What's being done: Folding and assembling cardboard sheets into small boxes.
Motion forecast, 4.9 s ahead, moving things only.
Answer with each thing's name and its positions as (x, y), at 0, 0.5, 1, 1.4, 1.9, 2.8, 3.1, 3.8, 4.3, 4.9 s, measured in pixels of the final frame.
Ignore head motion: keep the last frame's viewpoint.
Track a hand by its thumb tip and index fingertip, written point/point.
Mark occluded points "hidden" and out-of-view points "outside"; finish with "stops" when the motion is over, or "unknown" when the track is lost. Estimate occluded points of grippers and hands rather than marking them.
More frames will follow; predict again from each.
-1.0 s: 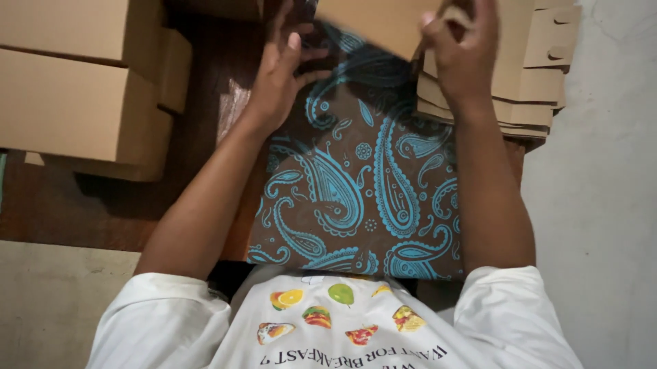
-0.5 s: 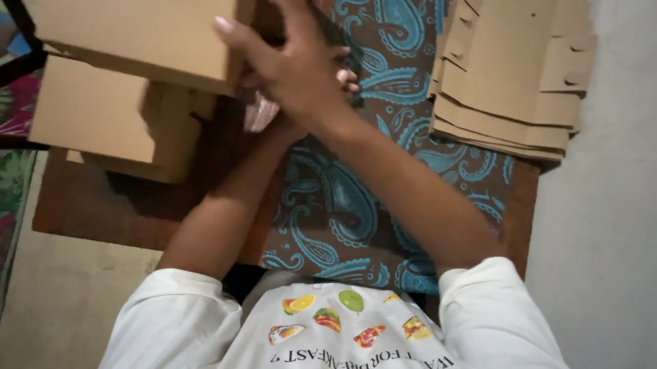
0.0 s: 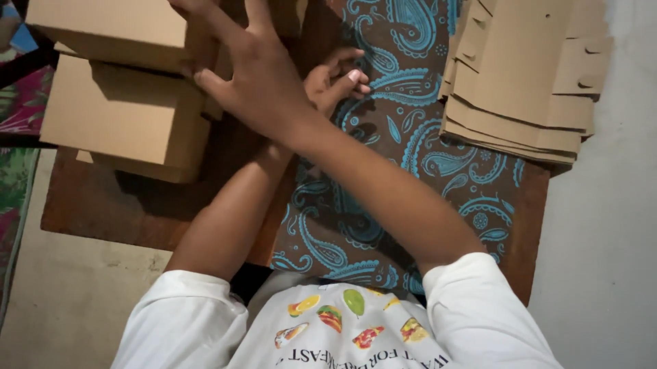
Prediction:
assembled brown cardboard box: (123, 28) (115, 25) (112, 26) (151, 23) stops
flat die-cut cardboard sheet: (524, 56) (524, 56) (524, 56) (524, 56) (524, 56) (528, 56) (537, 52) (528, 63) (521, 61) (529, 64)
left hand: (356, 74)/(363, 53) (357, 74)/(364, 54) (357, 75)/(364, 56) (361, 77)/(364, 59) (366, 81)/(372, 67) (415, 102)/(424, 83) (459, 103)/(469, 77) (454, 90)/(464, 68) (455, 107)/(463, 80) (454, 107)/(463, 82)
right hand: (187, 60)/(179, 1) (179, 53)/outside (173, 51)/outside (243, 93)/(244, 17) (479, 112)/(492, 61) (515, 77)/(514, 83) (502, 88)/(504, 78) (477, 100)/(483, 88) (511, 75)/(511, 84) (541, 71)/(538, 83)

